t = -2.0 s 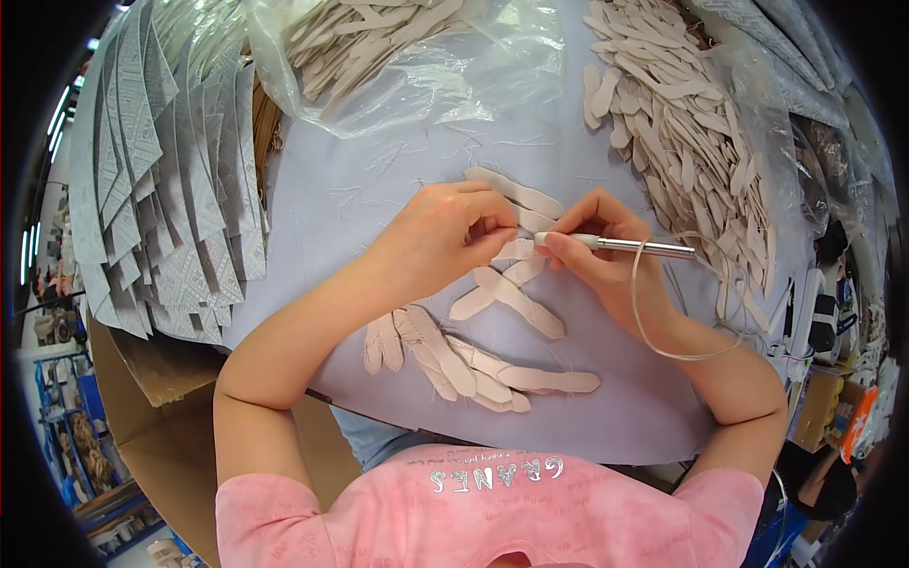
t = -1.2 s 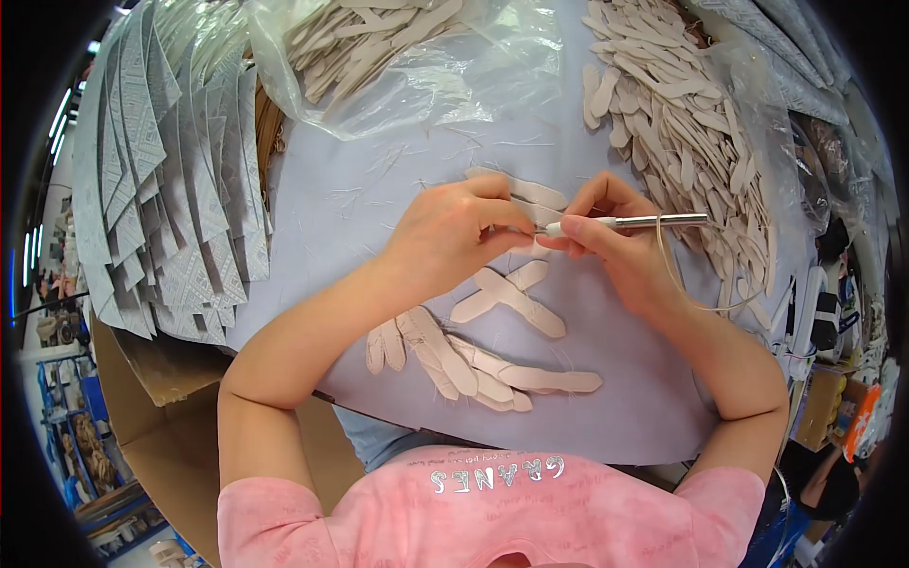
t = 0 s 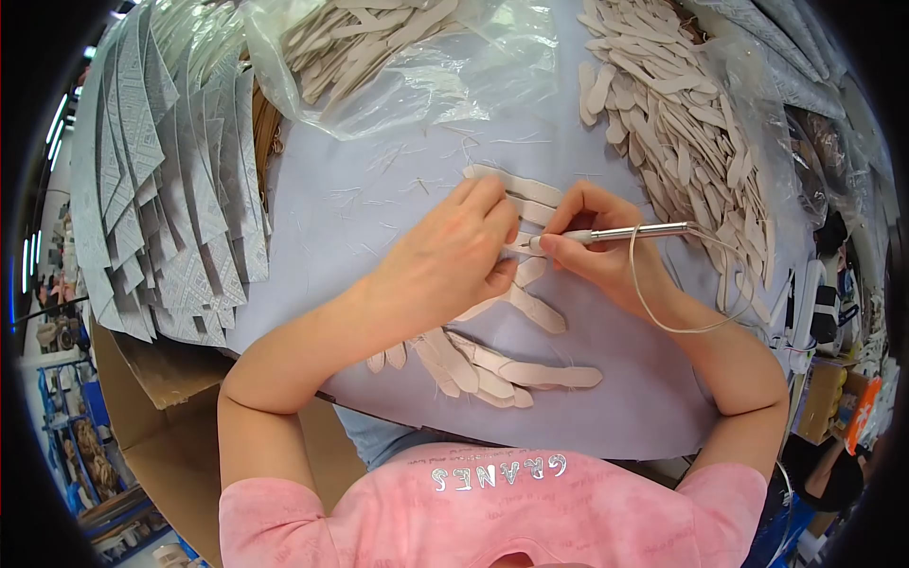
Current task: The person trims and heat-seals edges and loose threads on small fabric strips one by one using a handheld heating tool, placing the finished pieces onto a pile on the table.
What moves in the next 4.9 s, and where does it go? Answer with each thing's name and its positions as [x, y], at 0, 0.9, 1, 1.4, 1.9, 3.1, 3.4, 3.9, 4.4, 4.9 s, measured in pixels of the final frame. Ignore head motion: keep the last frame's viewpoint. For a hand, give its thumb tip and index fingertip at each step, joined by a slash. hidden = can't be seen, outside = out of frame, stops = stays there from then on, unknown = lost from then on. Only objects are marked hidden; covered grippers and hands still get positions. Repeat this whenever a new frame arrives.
corded silver and white heating pen: [608, 234] [609, 234] [620, 208] [642, 205] [610, 230] [620, 218] [608, 231] [605, 232] [633, 208] [608, 221]
beige fabric strip: [520, 247] [518, 243] [512, 239] [452, 162] stops
beige fabric strip: [524, 300] [524, 300] [524, 300] [505, 245] [523, 246] [523, 243] [519, 242] [519, 243] [530, 222] [526, 237]
left hand: [505, 250]/[502, 237] [495, 246]/[494, 233] [491, 235]/[489, 219] [506, 270]/[509, 251] [504, 252]/[498, 238] [501, 240]/[504, 226] [509, 226]/[505, 222] [510, 224]/[506, 221] [514, 229]/[516, 219] [505, 225]/[496, 218]
right hand: [544, 247]/[558, 238] [545, 242]/[555, 235] [564, 215]/[572, 214] [599, 197]/[607, 206] [548, 245]/[565, 235] [557, 227]/[571, 225] [543, 237]/[561, 233] [541, 238]/[556, 234] [582, 199]/[589, 203] [543, 230]/[560, 225]

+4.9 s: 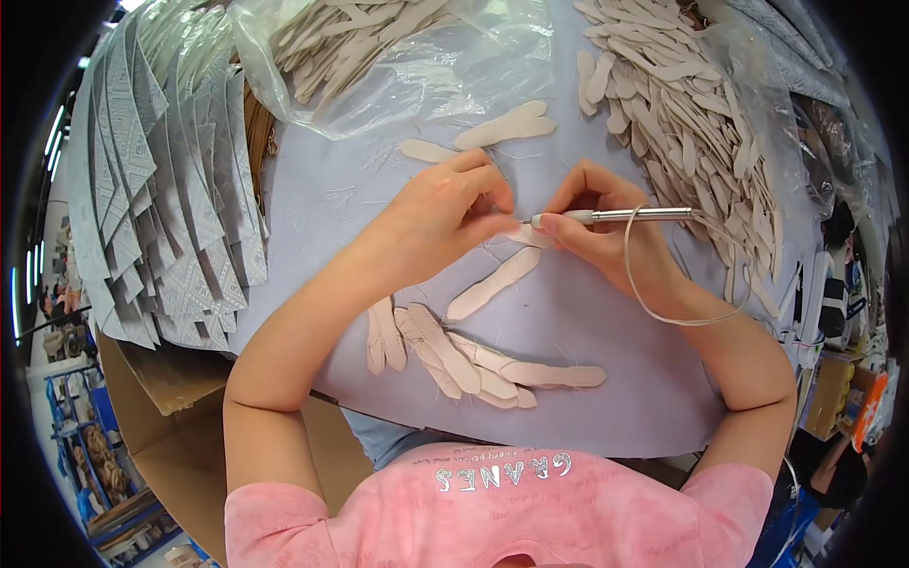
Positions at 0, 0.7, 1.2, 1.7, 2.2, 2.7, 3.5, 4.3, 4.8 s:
corded silver and white heating pen: [611, 216] [609, 225] [601, 230] [624, 226] [593, 261] [597, 249] [603, 239] [590, 255] [608, 232]
beige fabric strip: [525, 234] [520, 232] [519, 233] [496, 223] stops
beige fabric strip: [494, 283] [494, 283] [494, 283] [514, 264] [508, 265] [509, 262] [504, 268] [504, 259] [500, 262]
left hand: [504, 222]/[494, 215] [505, 245]/[499, 233] [503, 231]/[494, 219] [495, 273]/[508, 266] [488, 258]/[492, 254] [492, 249]/[483, 245] [481, 265]/[473, 251] [479, 264]/[477, 251] [487, 256]/[482, 244]
right hand: [543, 226]/[561, 221] [543, 237]/[557, 230] [540, 239]/[553, 233] [570, 231]/[580, 229] [529, 276]/[541, 264] [528, 259]/[547, 250] [533, 248]/[546, 239] [525, 269]/[540, 259] [537, 251]/[550, 245]

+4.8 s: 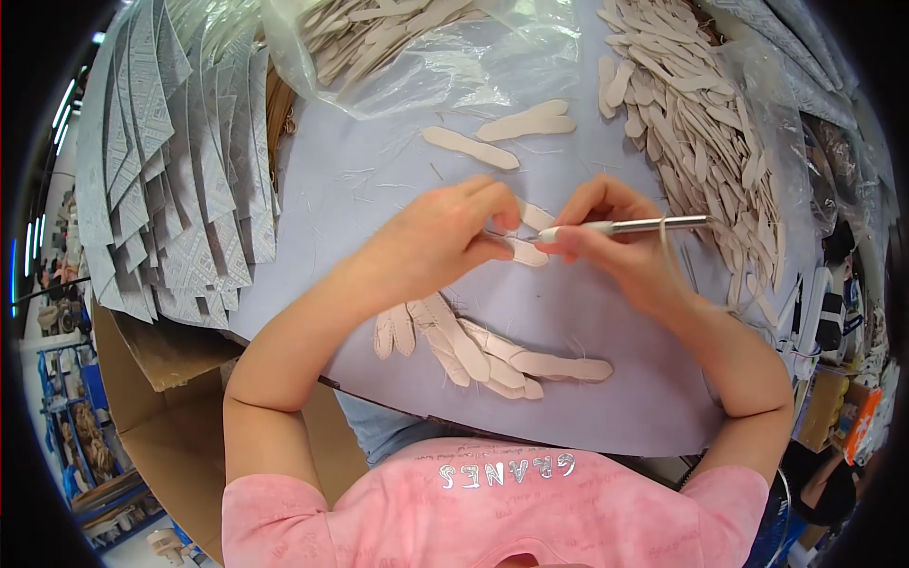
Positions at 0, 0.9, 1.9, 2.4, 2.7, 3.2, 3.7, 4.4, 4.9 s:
corded silver and white heating pen: [625, 227] [602, 242] [625, 237] [615, 248] [607, 250] [593, 260] [592, 260] [605, 258] [598, 262]
beige fabric strip: [518, 250] [516, 252] [525, 225] stops
beige fabric strip: [456, 337] [456, 337] [520, 252] [518, 259] [515, 262] [511, 262] [509, 262] [514, 274] [511, 273]
left hand: [504, 245]/[501, 232] [503, 229]/[501, 231] [496, 266]/[495, 243] [495, 270]/[490, 258] [505, 251]/[499, 243] [506, 251]/[496, 241] [506, 250]/[496, 240] [499, 260]/[500, 255] [498, 255]/[495, 254]
right hand: [556, 241]/[568, 236] [536, 250]/[552, 244] [570, 235]/[579, 234] [548, 263]/[566, 256] [538, 262]/[556, 256] [528, 270]/[543, 259] [527, 272]/[542, 260] [537, 269]/[555, 260] [534, 274]/[549, 265]

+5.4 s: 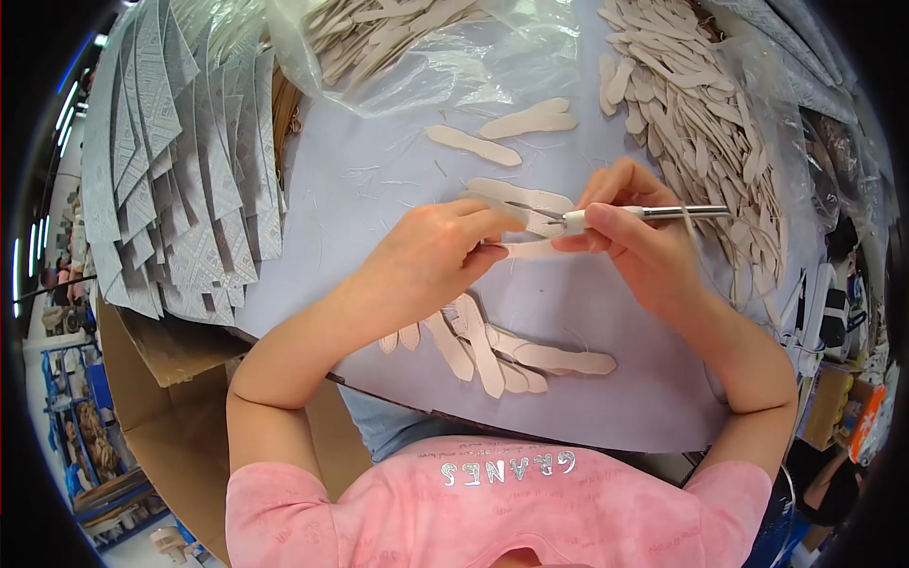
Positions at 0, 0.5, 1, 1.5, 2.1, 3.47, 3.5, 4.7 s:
corded silver and white heating pen: [643, 214] [616, 243] [610, 247] [623, 234] [618, 226] [639, 204] [643, 201] [611, 244]
beige fabric strip: [534, 248] [531, 264] [534, 267] [538, 266] [534, 250] [538, 230] [541, 228] [534, 234]
left hand: [499, 253]/[509, 232] [504, 255]/[505, 240] [508, 247]/[508, 248] [507, 260]/[512, 251] [515, 231]/[517, 229] [505, 241]/[511, 232] [506, 239]/[514, 231] [517, 230]/[515, 223]
right hand: [589, 207]/[599, 216] [549, 246]/[565, 245] [543, 253]/[561, 249] [557, 236]/[570, 237] [551, 232]/[567, 232] [586, 198]/[597, 205] [594, 192]/[606, 200] [548, 245]/[566, 241]

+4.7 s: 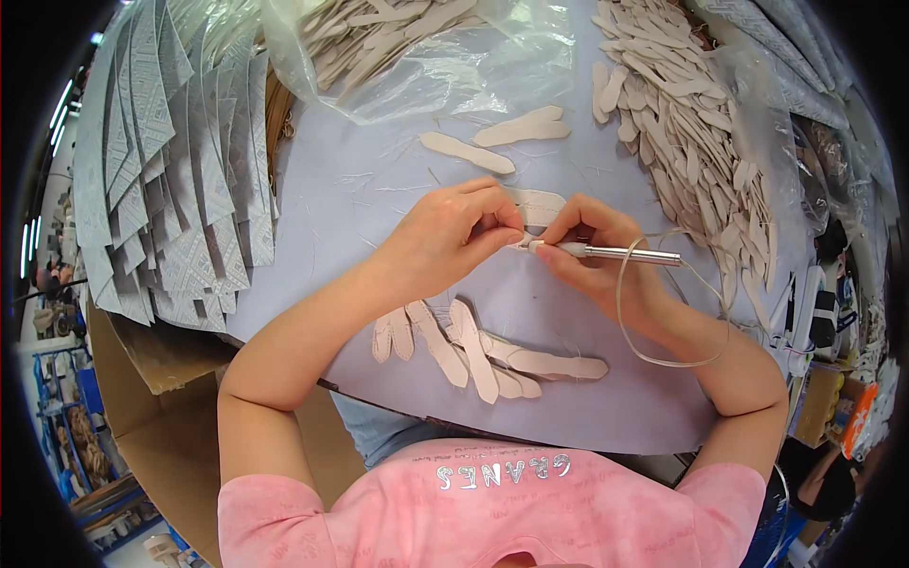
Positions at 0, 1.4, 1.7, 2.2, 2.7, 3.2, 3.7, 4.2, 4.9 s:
left hand: [511, 238]/[509, 231] [540, 172]/[545, 150] [512, 140]/[519, 120] [459, 49]/[490, 17] [454, 144]/[445, 133] [433, 184]/[427, 115] [602, 217]/[631, 158] [611, 242]/[632, 167] [659, 387]/[682, 365]

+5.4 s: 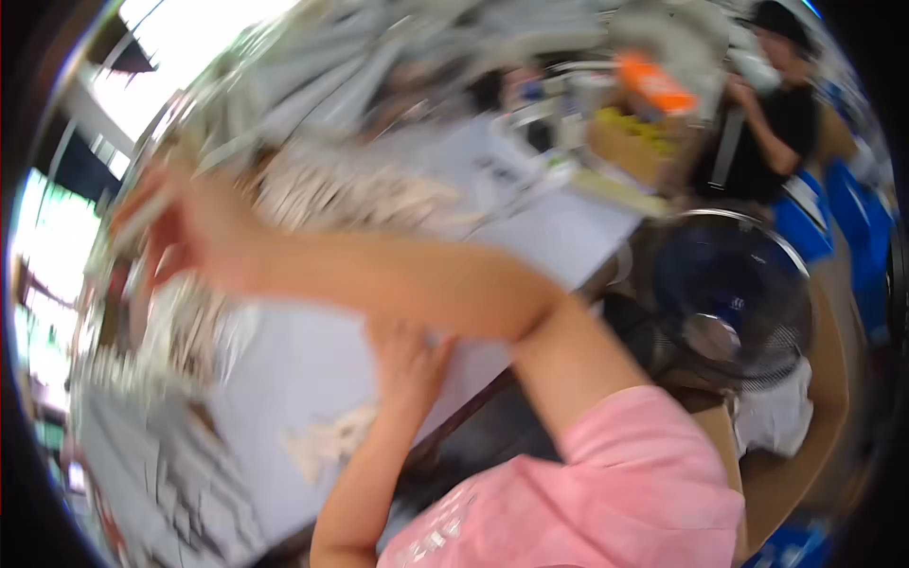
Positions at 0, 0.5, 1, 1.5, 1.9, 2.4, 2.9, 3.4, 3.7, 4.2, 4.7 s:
corded silver and white heating pen: [153, 209] [221, 120] [153, 116] [219, 214] [281, 283] [321, 349] [321, 329] [308, 288] [311, 312] [306, 307] [317, 291]
beige fabric strip: [359, 406] [359, 406] [359, 406] [359, 406] [326, 404] [304, 373] [301, 355] [309, 356] [305, 353] [307, 348] [304, 346]
beige fabric strip: hidden hidden hidden hidden hidden [303, 393] [325, 385] stops
left hand: [451, 341]/[422, 314] [390, 396]/[355, 360] [455, 345]/[440, 287] [581, 446]/[593, 400] [328, 415]/[316, 405] [301, 369]/[304, 365] [289, 364]/[289, 359] [307, 364]/[301, 358] [298, 364]/[294, 361] [304, 364]/[300, 357] [300, 362]/[298, 353]
right hand: [162, 149]/[130, 216] [223, 84]/[175, 141] [165, 74]/[127, 139] [163, 139]/[140, 201] [263, 287]/[243, 290] [311, 366]/[301, 358] [305, 345]/[292, 337] [292, 274]/[288, 306] [299, 340]/[298, 340] [293, 327]/[299, 325] [293, 318]/[294, 313]

